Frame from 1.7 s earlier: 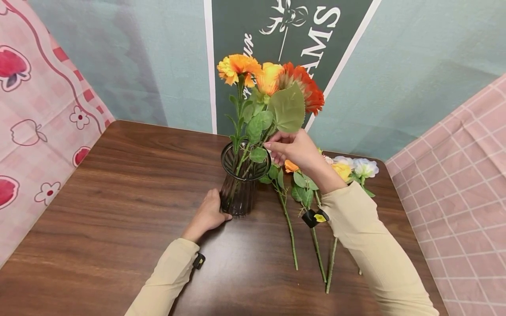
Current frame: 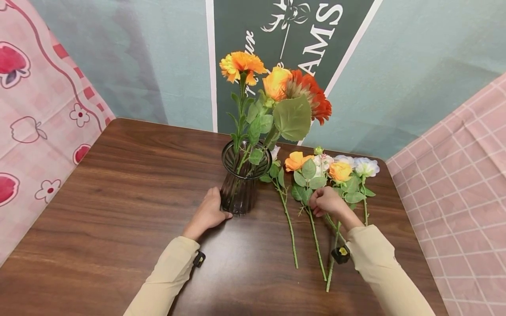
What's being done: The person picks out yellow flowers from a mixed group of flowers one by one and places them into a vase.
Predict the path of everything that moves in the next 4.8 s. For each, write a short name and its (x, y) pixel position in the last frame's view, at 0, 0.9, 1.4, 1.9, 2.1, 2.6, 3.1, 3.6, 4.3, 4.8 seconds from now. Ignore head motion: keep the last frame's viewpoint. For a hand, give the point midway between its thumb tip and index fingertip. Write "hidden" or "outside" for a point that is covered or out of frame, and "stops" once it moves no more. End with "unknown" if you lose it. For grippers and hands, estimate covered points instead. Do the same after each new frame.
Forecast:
open orange-yellow rose: (308, 205) (309, 205) (310, 204) (313, 200) (315, 199) (318, 196) (321, 192) (328, 190) (332, 187) (337, 180)
right hand: (319, 206) (316, 210) (318, 210) (322, 208) (323, 207) (327, 199) (330, 195) (334, 195) (337, 195) (343, 186)

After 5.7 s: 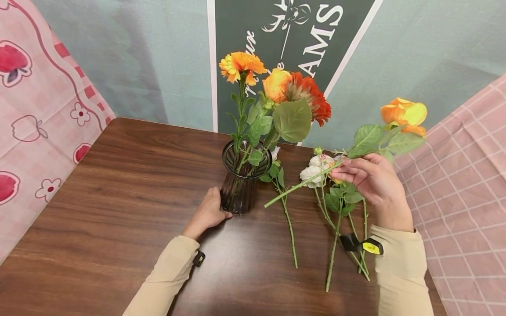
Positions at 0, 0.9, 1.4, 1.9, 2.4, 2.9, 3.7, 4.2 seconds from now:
open orange-yellow rose: (346, 162) (356, 137) (352, 131) (339, 129) (326, 131) (319, 132) (308, 132) (300, 131)
right hand: (352, 163) (359, 140) (347, 134) (331, 134) (318, 135) (310, 137) (299, 139) (294, 138)

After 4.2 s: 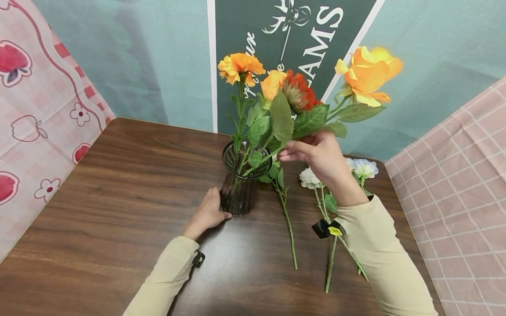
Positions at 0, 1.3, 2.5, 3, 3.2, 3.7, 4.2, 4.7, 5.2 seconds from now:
open orange-yellow rose: (300, 133) (283, 133) (280, 133) stops
right hand: (294, 139) (274, 150) (277, 149) (287, 156) (295, 159) (320, 172) (337, 195) (345, 213) (346, 223)

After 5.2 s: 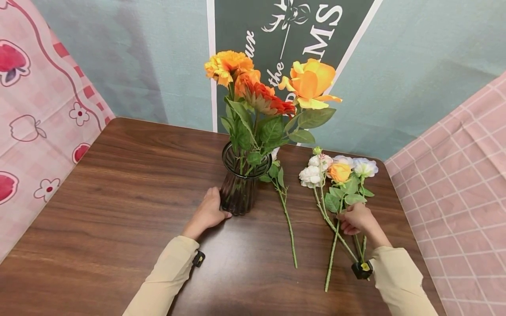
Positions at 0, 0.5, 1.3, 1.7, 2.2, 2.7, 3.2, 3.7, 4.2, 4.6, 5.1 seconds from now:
half-closed orange-yellow rose: (339, 215) (340, 214) (345, 214) (345, 212) (345, 209) (341, 207) (336, 205) (330, 203) (324, 199) stops
right hand: (346, 222) (346, 223) (350, 224) (351, 221) (351, 217) (348, 212) (342, 208) (335, 205) (329, 203) stops

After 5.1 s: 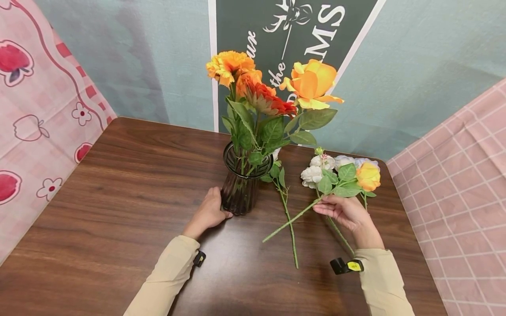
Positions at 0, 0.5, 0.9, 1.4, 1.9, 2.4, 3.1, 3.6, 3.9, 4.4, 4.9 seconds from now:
half-closed orange-yellow rose: (323, 197) (324, 195) (325, 192) (330, 184) (338, 174) (352, 162) (362, 141) (358, 133) (352, 130) (336, 131) (323, 132)
right hand: (330, 201) (331, 198) (332, 196) (335, 188) (346, 177) (359, 165) (365, 144) (359, 136) (351, 133) (330, 134) (315, 138)

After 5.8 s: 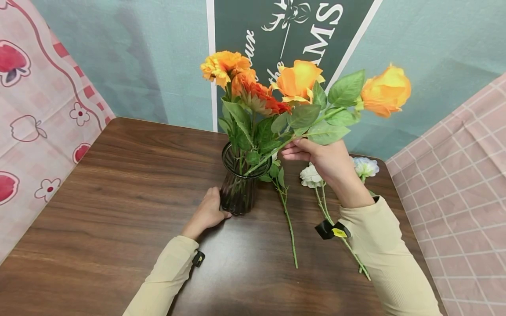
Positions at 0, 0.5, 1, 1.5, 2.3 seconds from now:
half-closed orange-yellow rose: (304, 133) (299, 133) (292, 135) (285, 137) (282, 141)
right hand: (297, 140) (293, 140) (284, 141) (278, 146) (274, 150)

